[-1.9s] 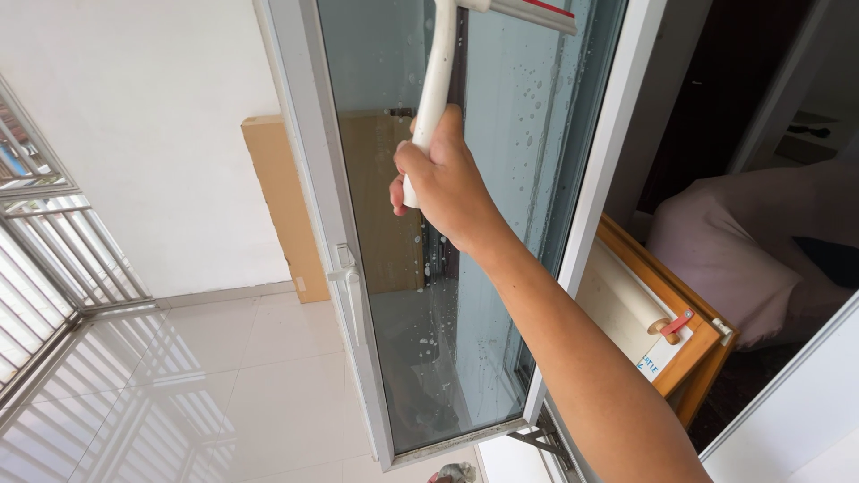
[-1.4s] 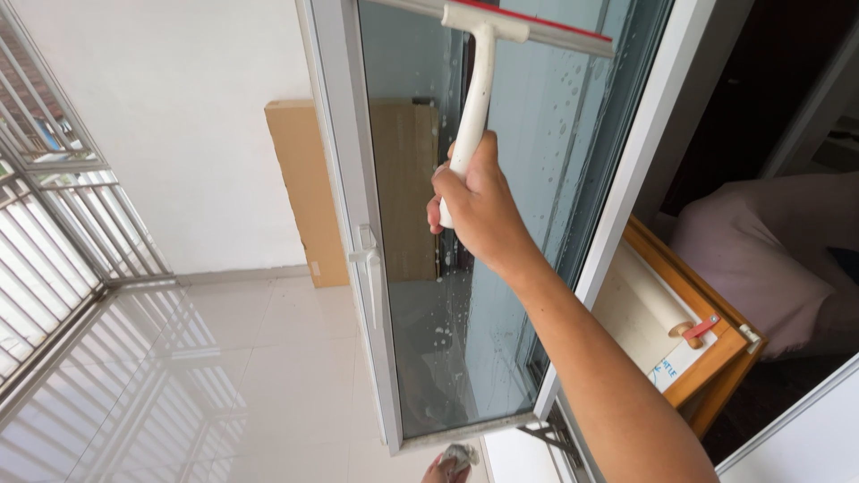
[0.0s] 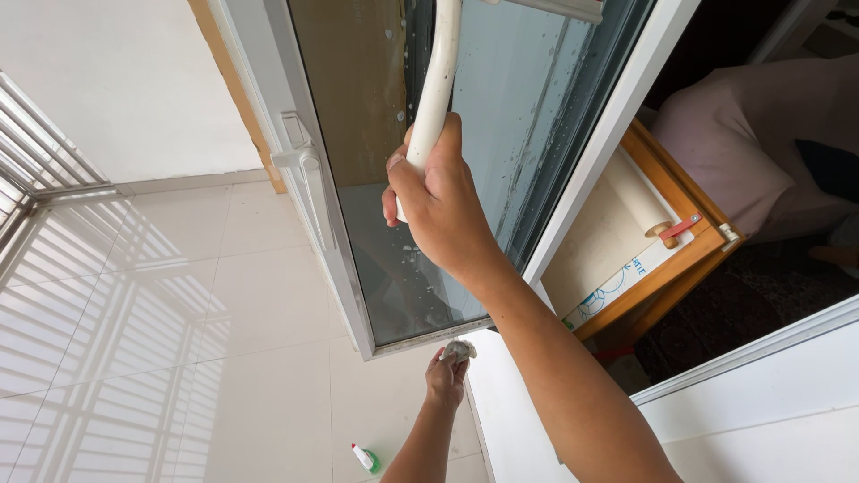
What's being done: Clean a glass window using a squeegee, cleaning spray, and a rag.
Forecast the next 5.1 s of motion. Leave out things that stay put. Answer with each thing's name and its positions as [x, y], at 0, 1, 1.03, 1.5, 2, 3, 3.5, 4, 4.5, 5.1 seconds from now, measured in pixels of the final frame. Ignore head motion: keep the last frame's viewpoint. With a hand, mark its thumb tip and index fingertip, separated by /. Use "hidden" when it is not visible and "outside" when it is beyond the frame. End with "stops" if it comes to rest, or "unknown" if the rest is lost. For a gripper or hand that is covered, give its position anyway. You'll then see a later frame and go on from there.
white squeegee with red blade: [446, 34] [431, 140] [431, 141] [437, 148] [440, 179] [437, 234] [435, 268] [438, 300] [436, 326] [435, 341]
crumpled gray-white rag: [459, 352] [478, 343] [479, 344] [479, 338] stops
left hand: [451, 352]/[447, 347] [461, 353]/[462, 343] [460, 353]/[461, 343] [472, 341]/[462, 337] [473, 339]/[466, 337] [472, 345]/[465, 337] [468, 342]/[465, 332] [446, 341]/[461, 334] [450, 339]/[462, 332] [453, 341]/[465, 331]
right hand: [392, 158]/[408, 147] [385, 221]/[401, 210] [385, 222]/[401, 211] [391, 234]/[404, 220] [398, 257]/[410, 248] [394, 299]/[401, 288] [399, 320]/[406, 307] [411, 340]/[416, 330] [416, 364]/[421, 353] [422, 380]/[425, 372]

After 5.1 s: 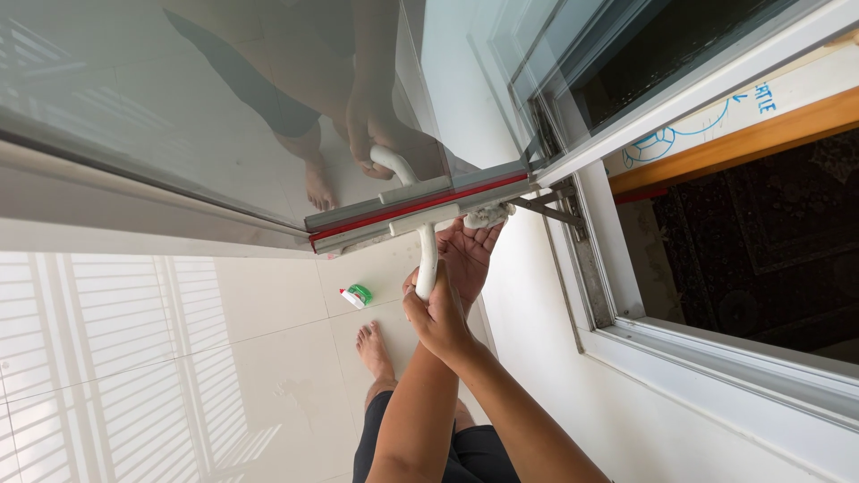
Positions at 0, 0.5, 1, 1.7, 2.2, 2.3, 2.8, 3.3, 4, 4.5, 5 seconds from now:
white squeegee with red blade: [427, 233] [426, 236] [427, 240] [422, 238] [425, 241] [430, 245] [430, 323] [398, 344] [453, 291] [424, 330] [459, 326]
crumpled gray-white rag: [487, 216] [488, 215] [484, 216] [478, 213] [485, 217] [489, 217] [452, 249] [416, 295] [380, 347] [365, 326] [368, 327]
left hand: [453, 223]/[471, 208] [454, 223]/[473, 205] [457, 230]/[472, 206] [457, 220]/[469, 195] [465, 226]/[476, 205] [464, 224]/[475, 207] [424, 260]/[437, 243] [383, 301]/[404, 284] [346, 356]/[367, 338] [381, 365]/[384, 339] [384, 358]/[389, 337]
right hand: [410, 291]/[414, 281] [412, 303]/[417, 292] [418, 306]/[421, 298] [426, 298]/[432, 285] [435, 302]/[443, 293] [444, 311]/[452, 299] [455, 372]/[465, 384] [433, 385]/[443, 402] [480, 333]/[492, 358] [466, 365]/[456, 408] [504, 369]/[498, 427]

